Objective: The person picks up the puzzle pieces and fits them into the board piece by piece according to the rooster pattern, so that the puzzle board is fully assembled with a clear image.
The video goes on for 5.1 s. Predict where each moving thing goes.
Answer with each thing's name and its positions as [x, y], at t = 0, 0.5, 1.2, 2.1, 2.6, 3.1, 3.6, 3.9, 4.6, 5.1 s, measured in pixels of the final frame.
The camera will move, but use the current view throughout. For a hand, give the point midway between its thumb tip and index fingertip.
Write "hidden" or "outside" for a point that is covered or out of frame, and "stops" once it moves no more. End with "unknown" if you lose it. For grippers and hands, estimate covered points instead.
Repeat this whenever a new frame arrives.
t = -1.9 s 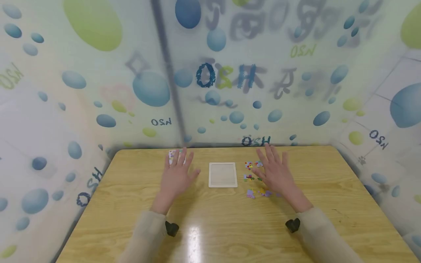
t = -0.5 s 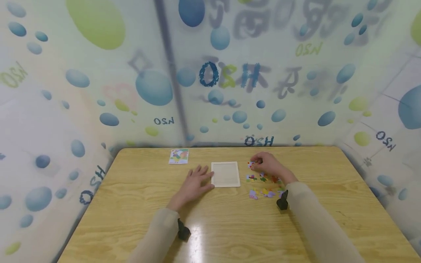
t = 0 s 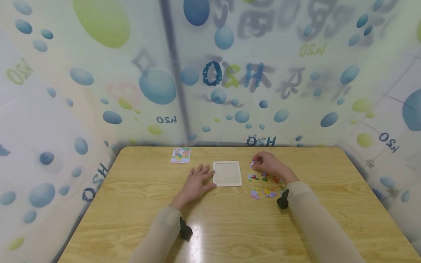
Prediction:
white puzzle piece with red and yellow spots: [253, 164] [253, 164] [249, 163] [228, 165] [221, 166] stops
right hand: [249, 165] [249, 165] [246, 162] [225, 162] [218, 164] [216, 164] [215, 165] stops

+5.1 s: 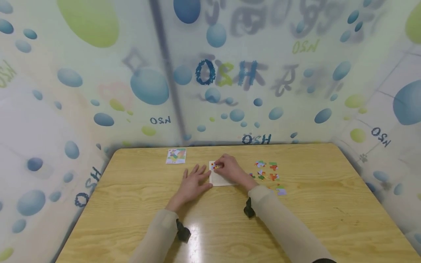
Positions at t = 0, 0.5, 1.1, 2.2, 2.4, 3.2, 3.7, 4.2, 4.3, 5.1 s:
light blue and green puzzle piece: [261, 164] [261, 164] hidden [261, 164] [261, 164] [262, 162] [261, 160] [244, 157] [241, 158] [222, 164]
right hand: [210, 168] [223, 162] [254, 159] [260, 163] [258, 163] [261, 163] [261, 159] [244, 157] [240, 157] [223, 163]

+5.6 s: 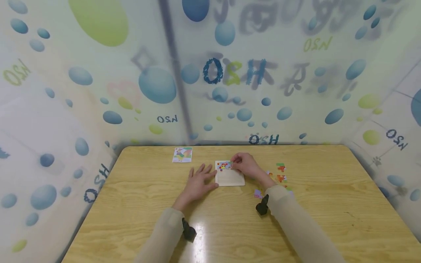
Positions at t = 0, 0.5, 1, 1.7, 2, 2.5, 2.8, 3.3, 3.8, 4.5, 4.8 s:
right hand: [228, 164] [227, 164] [226, 163] [226, 164] [226, 165] [224, 166] [224, 165] [242, 161] [268, 162] [282, 163] [279, 165]

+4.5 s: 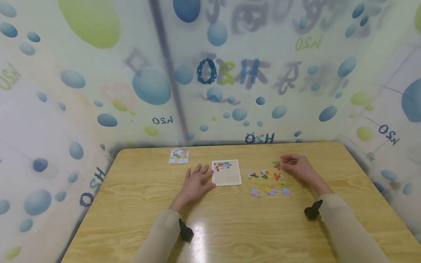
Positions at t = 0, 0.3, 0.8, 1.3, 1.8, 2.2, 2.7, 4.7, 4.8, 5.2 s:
green and red puzzle piece: [277, 165] [277, 164] [277, 165] [279, 164] [275, 161] [261, 159] [246, 159] [232, 165] stops
right hand: [277, 161] [275, 164] [274, 165] [276, 165] [272, 159] [258, 158] [244, 158] [229, 164] stops

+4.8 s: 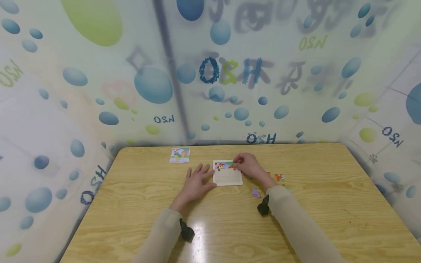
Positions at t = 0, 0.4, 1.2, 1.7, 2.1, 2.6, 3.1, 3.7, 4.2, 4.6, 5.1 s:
blue puzzle piece with dark red stripe: [254, 176] [254, 176] [254, 176] [254, 176] [254, 176] [253, 175] [252, 175] [235, 172] [224, 173] [221, 173] [220, 172]
right hand: [230, 164] [232, 162] [252, 171] [253, 175] [252, 176] [252, 177] [251, 176] [234, 172] [223, 172] [219, 171] [218, 171]

